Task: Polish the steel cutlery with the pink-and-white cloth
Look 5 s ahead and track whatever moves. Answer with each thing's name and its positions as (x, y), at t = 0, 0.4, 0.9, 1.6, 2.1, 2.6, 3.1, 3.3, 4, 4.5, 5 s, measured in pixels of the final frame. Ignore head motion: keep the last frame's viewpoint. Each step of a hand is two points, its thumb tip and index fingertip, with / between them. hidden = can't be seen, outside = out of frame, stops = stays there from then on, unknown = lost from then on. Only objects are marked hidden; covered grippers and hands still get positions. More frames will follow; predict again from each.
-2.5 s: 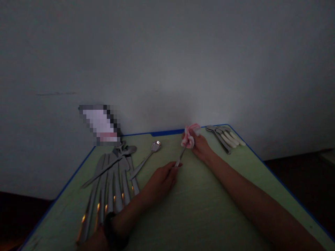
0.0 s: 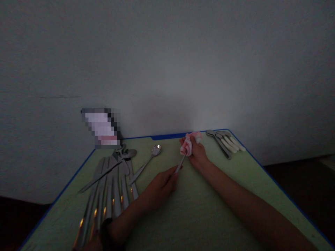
right hand: (191, 135)/(188, 138) (186, 143)/(185, 137) (186, 140)/(185, 136) (187, 138)/(186, 137) (186, 139)/(185, 137) (186, 139)/(185, 137) (197, 133)/(193, 135) (190, 138)/(186, 142) (198, 133)/(192, 136) (194, 134)/(191, 137) (195, 136)/(189, 140)

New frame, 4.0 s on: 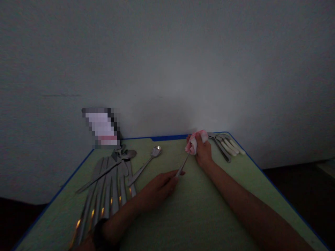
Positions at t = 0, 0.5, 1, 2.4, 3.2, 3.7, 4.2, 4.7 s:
steel spoon: (186, 158) (185, 160) (184, 160) (161, 144) (165, 133) (167, 140) (163, 127) (157, 129)
pink-and-white cloth: (194, 142) (193, 144) (190, 148) (169, 148) (183, 138) (177, 145) (175, 128) (164, 131)
left hand: (179, 178)/(184, 174) (176, 179)/(182, 174) (176, 177)/(181, 172) (149, 127)/(154, 142) (144, 123)/(149, 141) (163, 143)/(162, 138) (155, 133)/(151, 126) (155, 128)/(148, 125)
right hand: (198, 134)/(192, 137) (194, 135)/(191, 138) (196, 137)/(189, 142) (159, 148)/(164, 157) (185, 137)/(182, 142) (176, 149)/(173, 147) (178, 129)/(167, 118) (172, 132)/(157, 122)

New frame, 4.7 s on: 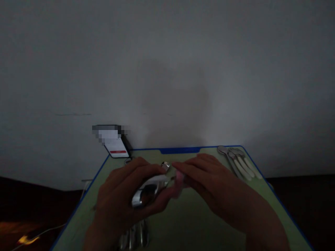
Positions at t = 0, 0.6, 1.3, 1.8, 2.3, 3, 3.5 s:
steel spoon: (172, 180) (174, 190) (180, 171) (179, 179) (182, 172) (164, 162) (175, 159)
pink-and-white cloth: (180, 181) (187, 189) (208, 181) (196, 194) (194, 179) (203, 175) (190, 180)
left hand: (170, 184)/(162, 171) (182, 200)/(174, 180) (156, 166)/(158, 178) (167, 170)/(160, 183) (174, 163)/(174, 181) (137, 146)/(144, 161) (165, 158)/(165, 164)
right hand: (188, 182)/(172, 167) (178, 199)/(179, 189) (199, 177)/(198, 171) (183, 190)/(182, 175) (192, 177)/(187, 173) (200, 167)/(199, 169) (185, 168)/(186, 176)

